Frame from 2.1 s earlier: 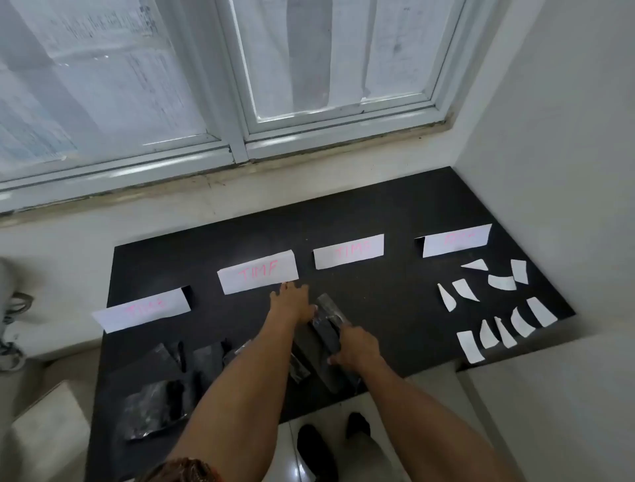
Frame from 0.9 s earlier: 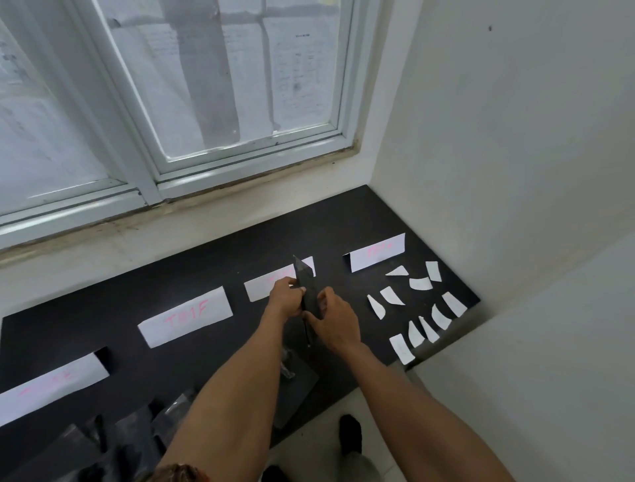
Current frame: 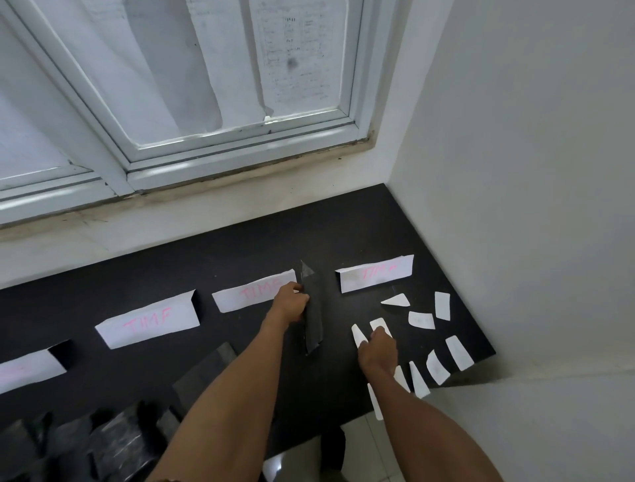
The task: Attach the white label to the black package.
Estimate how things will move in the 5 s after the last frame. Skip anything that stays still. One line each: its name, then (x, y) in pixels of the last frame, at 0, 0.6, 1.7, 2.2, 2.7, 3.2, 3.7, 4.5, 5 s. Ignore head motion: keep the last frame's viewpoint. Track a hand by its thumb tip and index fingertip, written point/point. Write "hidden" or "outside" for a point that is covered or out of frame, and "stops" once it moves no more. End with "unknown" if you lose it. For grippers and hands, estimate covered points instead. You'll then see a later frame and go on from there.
long narrow black package: (312, 308) (302, 299) (219, 268) (202, 257) (205, 252) (213, 249) (189, 241) (201, 243) (224, 263)
white label: (358, 336) (344, 297) (212, 263) (192, 246) (196, 241) (208, 237) (187, 231) (195, 235) (223, 255)
left hand: (304, 298)/(304, 290) (294, 290)/(294, 281) (180, 271)/(188, 259) (164, 252)/(173, 246) (173, 283)/(180, 240) (169, 256)/(183, 242) (146, 234)/(159, 233) (165, 251)/(169, 238) (197, 279)/(199, 256)
right hand: (369, 344)/(372, 340) (346, 305)/(358, 299) (198, 278)/(216, 268) (172, 270)/(208, 253) (189, 246)/(198, 261) (200, 222)/(200, 253) (151, 248)/(179, 229) (163, 271)/(189, 244) (193, 287)/(215, 270)

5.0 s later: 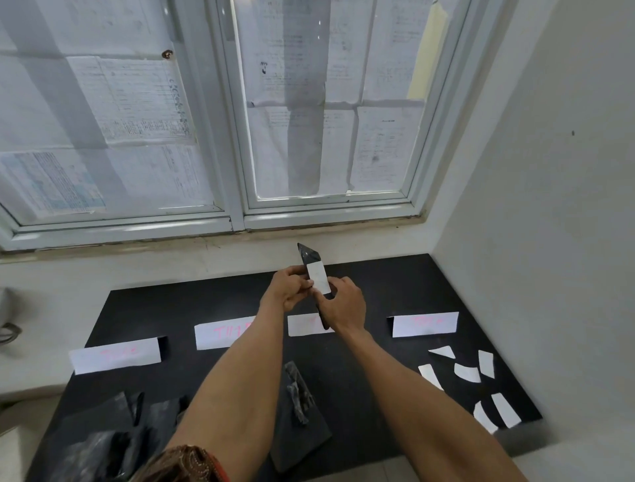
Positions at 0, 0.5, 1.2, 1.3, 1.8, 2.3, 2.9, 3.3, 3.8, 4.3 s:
long narrow black package: (317, 283) (328, 305) (348, 387) (346, 389) (341, 387) (341, 382) (343, 394) stops
wide black package: hidden (193, 417) (193, 417) (193, 417) (186, 420) (174, 413) (308, 276) (393, 248) (425, 238) (426, 242)
white label: (319, 277) (328, 299) (347, 378) (345, 379) (341, 378) (343, 372) (341, 385) stops
left hand: (310, 285)/(310, 271) (305, 311)/(308, 301) (255, 399)/(251, 375) (240, 408)/(239, 385) (221, 415)/(187, 389) (221, 405)/(179, 382) (329, 268)/(297, 232) (387, 237)/(362, 228) (405, 238)/(398, 239) (401, 244)/(392, 245)
right hand: (312, 287)/(323, 280) (321, 310)/(336, 311) (342, 387)/(355, 383) (340, 389)/(351, 386) (329, 395)/(338, 383) (310, 386)/(317, 373) (318, 266)/(321, 269) (392, 245)/(398, 242) (417, 232)/(417, 234) (448, 357)/(450, 360)

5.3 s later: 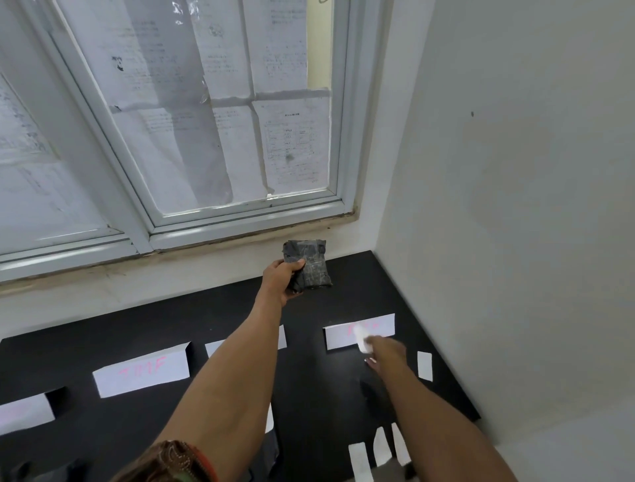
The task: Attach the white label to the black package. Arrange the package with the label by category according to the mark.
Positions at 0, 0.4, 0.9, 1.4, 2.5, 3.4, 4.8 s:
wide black package: (307, 264) (285, 267) (222, 281) (211, 291) (241, 328) (293, 383) (294, 383)
white label: (363, 339) (295, 248) (230, 266) (225, 278) (246, 320) (298, 376) (296, 379)
left hand: (306, 265)/(298, 262) (279, 268)/(274, 262) (224, 287)/(219, 275) (209, 307)/(216, 288) (222, 329)/(232, 329) (278, 373)/(293, 375) (128, 435)/(140, 436)
right hand: (363, 339)/(366, 348) (288, 254)/(309, 241) (217, 276)/(238, 254) (221, 256)/(231, 265) (246, 348)/(250, 334) (297, 385)/(303, 382) (160, 441)/(172, 423)

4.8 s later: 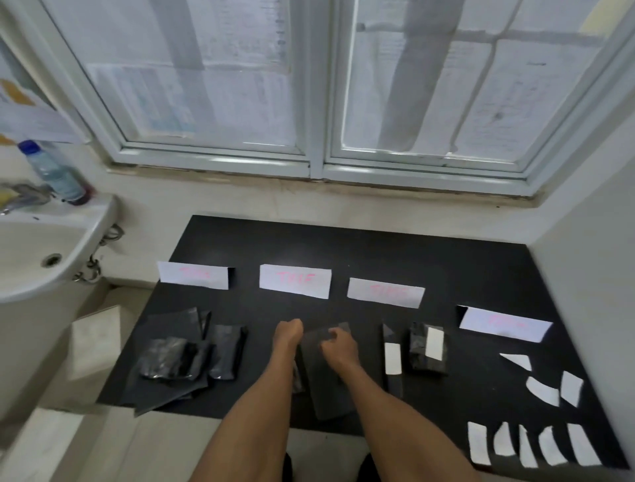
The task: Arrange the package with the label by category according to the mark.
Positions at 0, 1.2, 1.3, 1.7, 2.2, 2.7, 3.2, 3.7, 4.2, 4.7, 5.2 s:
small flat black package: (297, 378) (288, 340) (294, 338) (335, 292) (483, 274) (548, 317) (527, 312) (524, 304) (492, 281) (449, 270) (416, 261)
curved white label: (543, 392) (543, 392) (543, 392) (543, 392) (543, 392) (543, 392) (544, 389) (565, 314) (502, 274) (454, 263) (433, 253)
left hand: (298, 328)/(301, 332) (290, 325)/(292, 329) (298, 323)/(298, 325) (333, 288)/(334, 270) (487, 284)/(483, 262) (554, 328)/(551, 311) (527, 322)/(536, 307) (525, 313)/(528, 297) (489, 291)/(496, 275) (449, 271)/(450, 262) (411, 268)/(411, 252)
right hand: (325, 344)/(328, 334) (286, 335)/(280, 343) (295, 331)/(287, 339) (335, 297)/(331, 289) (502, 285)/(496, 275) (576, 334)/(575, 326) (560, 396)/(564, 390) (579, 326)/(579, 324) (517, 277)/(514, 282) (470, 268)/(464, 274) (447, 257)/(440, 260)

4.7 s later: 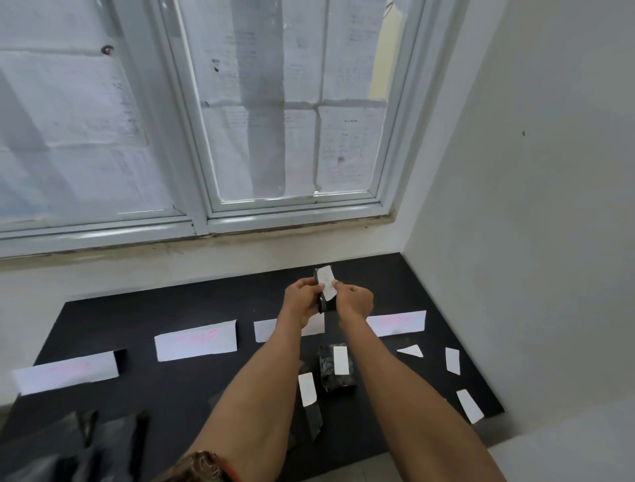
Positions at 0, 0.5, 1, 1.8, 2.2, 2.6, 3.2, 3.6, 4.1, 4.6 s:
small flat black package: (324, 289) (295, 289) (295, 287) (299, 290) (297, 283) (293, 283) (290, 287) (295, 298) (274, 320) (234, 383)
curved white label: (326, 282) (303, 278) (300, 284) (299, 287) (297, 280) (294, 281) (291, 286) (294, 296) (272, 319) (232, 382)
left hand: (322, 290)/(322, 282) (288, 296)/(288, 282) (294, 284)/(294, 277) (295, 285)/(295, 283) (290, 294)/(289, 268) (285, 290)/(280, 271) (280, 295)/(285, 279) (287, 312)/(294, 284) (262, 331)/(265, 309) (215, 389)/(219, 372)
right hand: (337, 283)/(334, 289) (311, 279)/(309, 283) (307, 286)/(306, 290) (294, 303)/(301, 274) (309, 299)/(304, 281) (300, 292)/(309, 274) (279, 303)/(291, 287) (298, 314)/(301, 302) (279, 335)/(280, 313) (240, 387)/(235, 375)

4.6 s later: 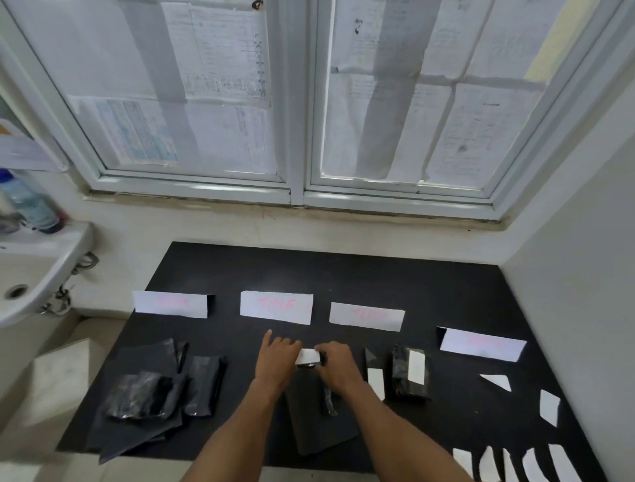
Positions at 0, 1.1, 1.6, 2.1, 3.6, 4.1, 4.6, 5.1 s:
small flat black package: (310, 358) (270, 353) stops
small glossy black package: (144, 395) (144, 395) (144, 395) (145, 393) (427, 346) (454, 358) (450, 353) (452, 320)
curved white label: (308, 357) (270, 351) stops
tapered white label: (498, 381) (498, 381) (498, 381) (498, 381) (498, 381) (498, 381) (491, 377) (486, 314)
left hand: (293, 359)/(298, 344) (251, 355)/(258, 338) (185, 339)/(187, 325) (127, 407)/(130, 380) (435, 363)/(432, 330) (474, 373)/(456, 348) (470, 360)/(456, 346) (471, 326)/(466, 323)
right hand: (317, 365)/(314, 351) (278, 358)/(276, 341) (205, 363)/(206, 344) (116, 422)/(135, 363) (429, 366)/(448, 331) (499, 394)/(510, 361) (513, 375)/(509, 365) (500, 317)/(499, 321)

